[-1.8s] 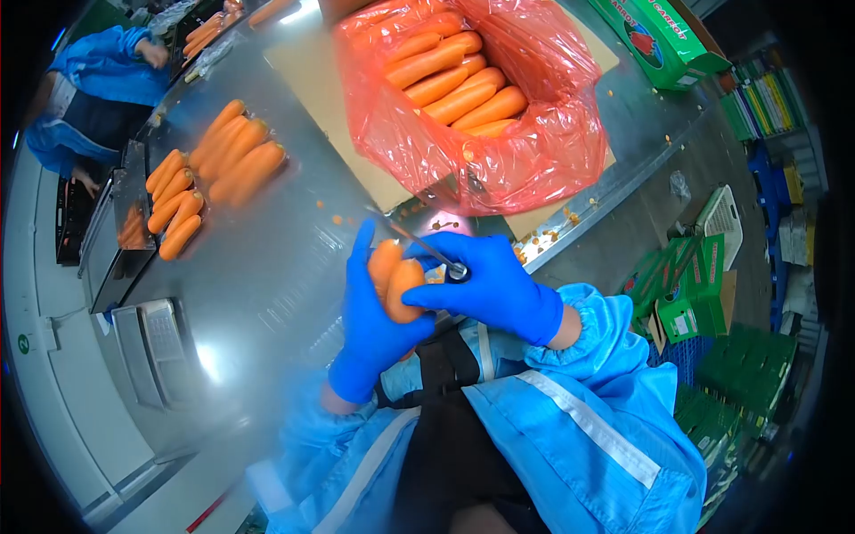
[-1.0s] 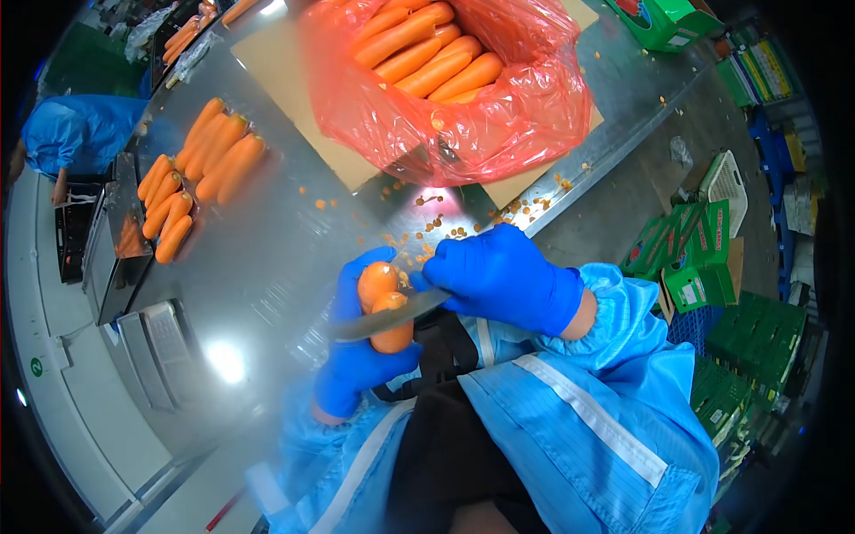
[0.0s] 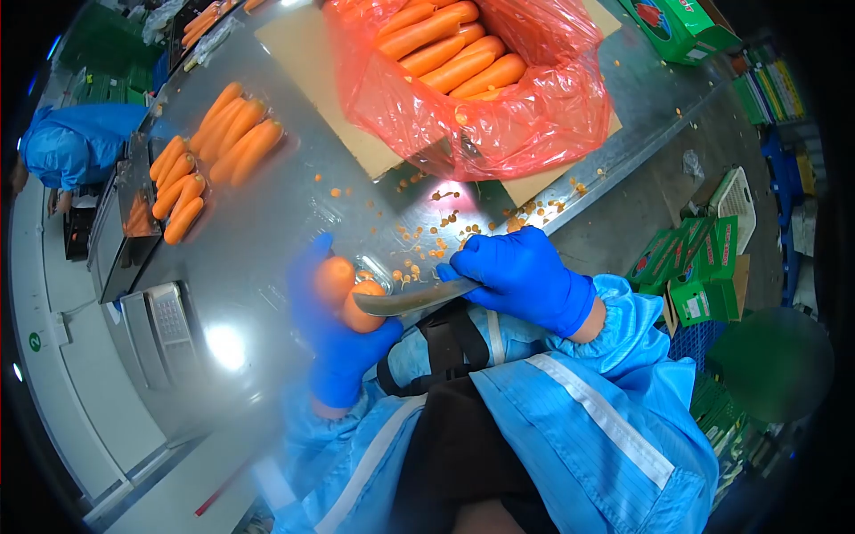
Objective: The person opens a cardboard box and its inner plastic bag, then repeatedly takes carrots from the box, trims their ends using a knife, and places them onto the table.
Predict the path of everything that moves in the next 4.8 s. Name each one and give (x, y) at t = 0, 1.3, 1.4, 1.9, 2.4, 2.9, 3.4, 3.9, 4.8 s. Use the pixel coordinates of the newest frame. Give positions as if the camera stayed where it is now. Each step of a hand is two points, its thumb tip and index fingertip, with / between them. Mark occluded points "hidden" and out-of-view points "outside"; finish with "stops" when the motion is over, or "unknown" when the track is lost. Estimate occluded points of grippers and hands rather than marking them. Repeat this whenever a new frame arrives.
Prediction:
curved knife: (421, 296) (369, 209) (380, 203) (318, 250) (304, 218) (346, 218) (367, 226) (361, 227) (419, 235)
orange carrot: (334, 283) (344, 329) (322, 324) (280, 300) (266, 239) (296, 255) (199, 240) (185, 230) (185, 230)
orange carrot: (365, 307) (378, 318) (351, 307) (277, 267) (285, 263) (305, 263) (206, 243) (197, 235) (197, 235)
clear plastic tray: (311, 239) (311, 239) (311, 239) (311, 239) (311, 239) (314, 264) (206, 243) (192, 234) (192, 234)
clear plastic tray: hidden hidden hidden hidden (326, 308) (326, 308) (326, 308) (326, 308) (346, 301)
left hand: (388, 307)/(327, 243) (321, 304)/(381, 262) (297, 289)/(343, 248) (233, 278)/(259, 236) (268, 257)/(257, 228) (327, 279)/(290, 231) (223, 253)/(196, 227) (283, 270)/(268, 248) (321, 297)/(316, 282)
right hand: (457, 285)/(460, 276) (346, 227)/(344, 213) (353, 219)/(352, 209) (306, 299)/(315, 257) (303, 253)/(311, 232) (344, 246)/(346, 241) (362, 254)/(360, 246) (355, 256)/(356, 245) (414, 262)/(409, 252)

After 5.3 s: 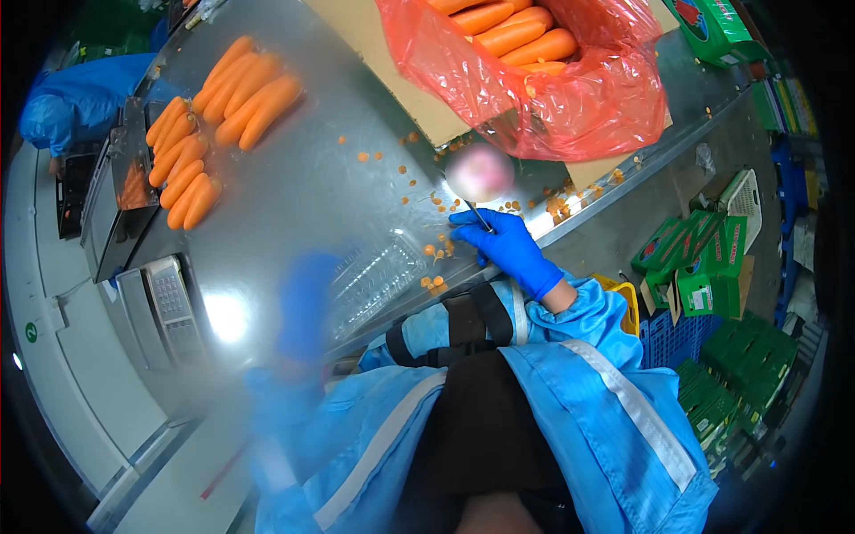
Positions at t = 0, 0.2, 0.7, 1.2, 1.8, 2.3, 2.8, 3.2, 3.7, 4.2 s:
curved knife: (474, 211) (464, 207) (462, 207) (462, 211) (463, 217) (459, 217) (464, 226) (480, 226) (524, 207) (681, 73)
clear plastic tray: (358, 278) (313, 231) (281, 209) (281, 209) (281, 209) (285, 202) (280, 178) hidden hidden hidden
clear plastic tray: hidden (372, 283) (372, 283) (372, 289) (350, 271) (333, 248) stops
left hand: (326, 270)/(326, 259) (288, 240)/(288, 229) (351, 273)/(348, 252) (353, 278)/(352, 264) (319, 265)/(318, 242) (288, 218)/(282, 205) (284, 200)/(277, 204) (313, 148)/(297, 134) outside outside
right hand: (462, 232)/(455, 221) (457, 233)/(451, 223) (456, 234)/(450, 225) (458, 239)/(452, 229) (460, 249)/(454, 236) (457, 248)/(451, 236) (458, 249)/(453, 237) (488, 246)/(482, 229) (545, 221)/(536, 199) (682, 99)/(663, 101)

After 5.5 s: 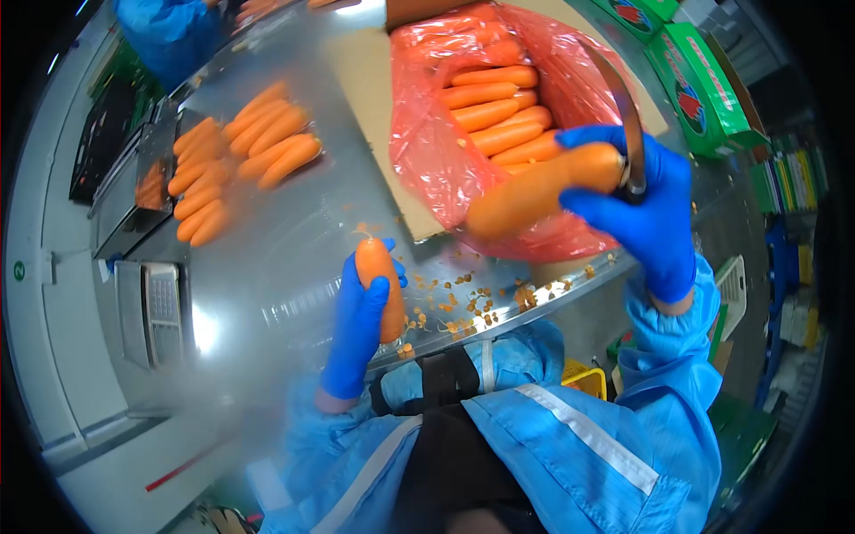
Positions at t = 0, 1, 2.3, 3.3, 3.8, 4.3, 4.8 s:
curved knife: (625, 117) (462, 341) (478, 303) (359, 203) (372, 254) (378, 269) (386, 277)
orange carrot: (381, 288) (483, 331) (442, 370) (264, 227) (274, 232) (278, 237) (248, 226)
orange carrot: (545, 190) (435, 337) (410, 325) (302, 230) (311, 237) (305, 249) (305, 249)
left hand: (386, 284)/(375, 242) (454, 354)/(432, 291) (353, 332)/(400, 270) (310, 254)/(286, 205) (315, 258)/(287, 211) (283, 231)/(288, 220) (267, 237)/(256, 217)
right hand: (564, 201)/(570, 144) (493, 345)/(503, 341) (459, 351)/(452, 313) (347, 236)/(348, 226) (364, 284)/(363, 275) (367, 296)/(367, 291) (375, 304)/(375, 300)

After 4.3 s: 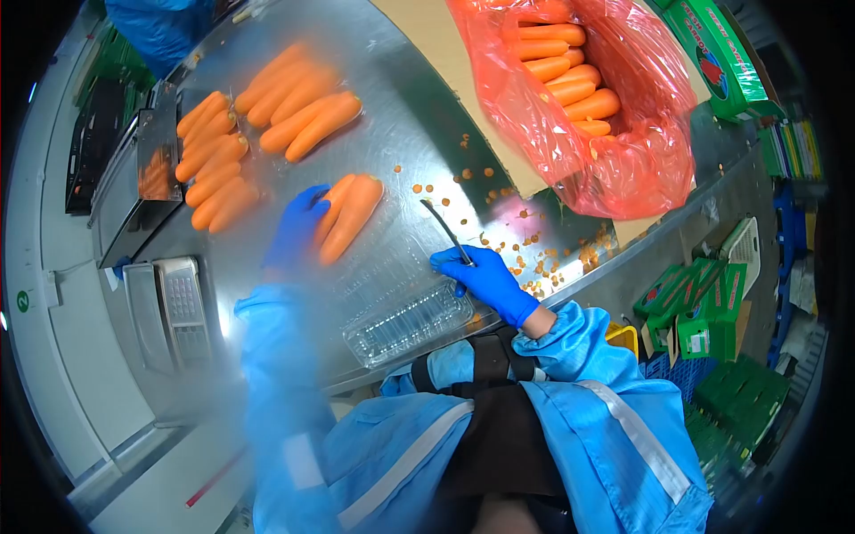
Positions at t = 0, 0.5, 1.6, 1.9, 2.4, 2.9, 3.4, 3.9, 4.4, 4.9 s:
curved knife: (450, 235) (461, 243) (480, 244) (489, 244) (462, 274) (533, 275) (574, 253) (570, 259) (587, 257) (584, 255)
orange carrot: (331, 208) (300, 194) (319, 85) stops
orange carrot: (351, 219) (351, 219) (318, 132) (304, 110) stops
orange carrot: hidden hidden hidden hidden hidden (533, 72) (533, 72) (543, 71) (540, 70) (553, 68)
clear plastic tray: (345, 222) (345, 222) (317, 135) (305, 113) stops
left hand: (325, 203)/(327, 190) (311, 211)/(294, 189) (323, 142)/(313, 107) (332, 121)/(313, 93) (367, 282)/(367, 263) (387, 151)/(375, 117) (551, 65)/(552, 40) (551, 64)/(553, 37) (551, 76)/(552, 36) (567, 73)/(566, 38)
right hand: (442, 266)/(437, 261) (453, 274)/(448, 270) (473, 268)/(467, 259) (484, 269)/(479, 258) (467, 295)/(463, 278) (537, 300)/(525, 283) (588, 270)/(576, 253) (587, 269)/(575, 268) (600, 272)/(588, 265) (598, 274)/(587, 263)

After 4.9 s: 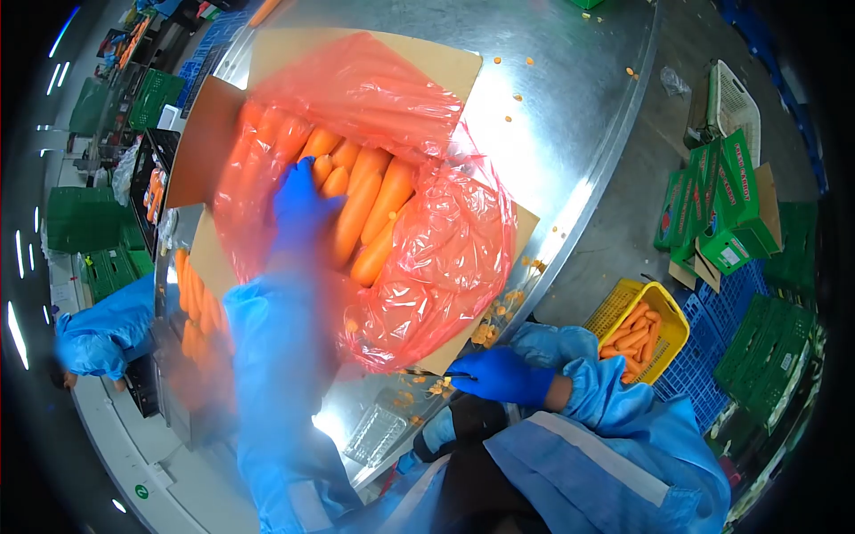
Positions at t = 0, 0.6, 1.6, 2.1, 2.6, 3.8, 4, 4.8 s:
curved knife: (436, 372) (484, 360) (508, 408) (473, 434) (440, 455) (343, 305) (370, 285) (539, 165)
orange carrot: (318, 175) (317, 182) (433, 465) (435, 448) (428, 443) (298, 404) hidden hidden
orange carrot: (331, 191) (332, 196) (465, 428) (639, 383) hidden hidden hidden hidden
thick orange carrot: hidden hidden hidden hidden hidden hidden (348, 209) (431, 159)
left hand: (336, 196)/(311, 160) (336, 189)/(325, 174) (403, 453)/(434, 385) (415, 446)/(432, 418) (439, 459)/(433, 439) (301, 409)/(289, 401) (292, 419)/(277, 404) (259, 238)/(249, 216)
right hand: (456, 384)/(449, 372) (491, 376)/(485, 359) (492, 461)/(477, 424) (647, 387)/(639, 383) (467, 456)/(468, 450) (377, 321)/(369, 300) (347, 225)/(334, 211) (499, 209)/(489, 145)

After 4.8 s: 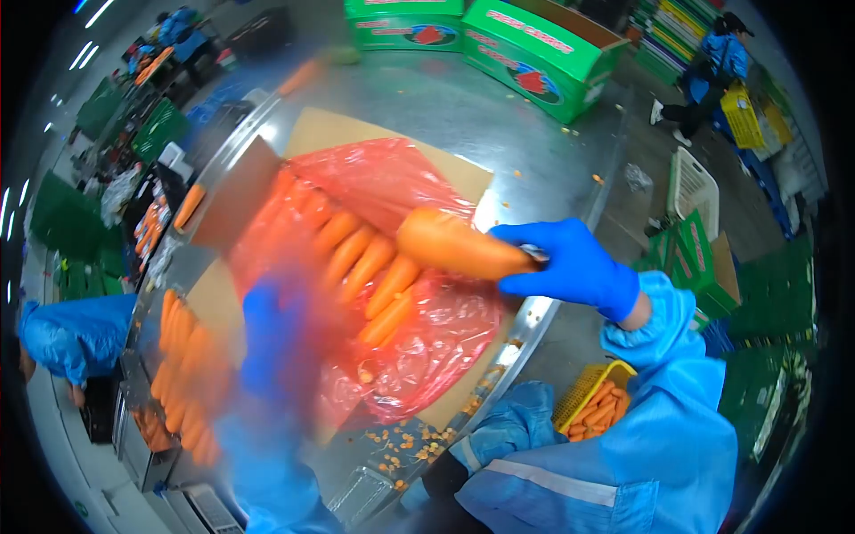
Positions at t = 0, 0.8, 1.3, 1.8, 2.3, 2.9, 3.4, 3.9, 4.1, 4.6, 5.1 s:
curved knife: (533, 254) hidden hidden (406, 504) (360, 521) (395, 453) (375, 473) (372, 468) (383, 462) (375, 465) (374, 465)
orange carrot: hidden hidden hidden (273, 481) (273, 481) (273, 481) (272, 456) (287, 459) (262, 466) (226, 455) (203, 465)
thick orange carrot: (462, 247) (625, 438) hidden hidden hidden hidden hidden hidden hidden hidden hidden
orange carrot: hidden hidden hidden (354, 494) (344, 508) (288, 513) (278, 479) (283, 481) (262, 486) (226, 473) (207, 473)
clear plastic tray: (280, 471) (280, 471) (280, 471) (280, 471) (280, 471) (280, 471) (280, 471) (288, 466) (265, 473) (227, 462) (207, 468)
left hand: (296, 291)/(290, 270) (315, 233)/(309, 220) (407, 389)/(394, 354) (325, 490)/(347, 467) (319, 504)/(342, 487) (285, 511)/(279, 489) (277, 466)/(261, 453) (313, 479)/(276, 452) (289, 481)/(251, 457) (247, 465)/(216, 454) (247, 458)/(218, 446)
right hand: (507, 282)/(500, 240) (634, 434)/(625, 439) (597, 424)/(600, 406) (422, 517)/(426, 495) (378, 532)/(396, 517) (410, 465)/(413, 469) (390, 483)/(402, 482) (387, 477)/(397, 473) (398, 472)/(408, 470) (389, 475)/(400, 473) (389, 476)/(398, 472)

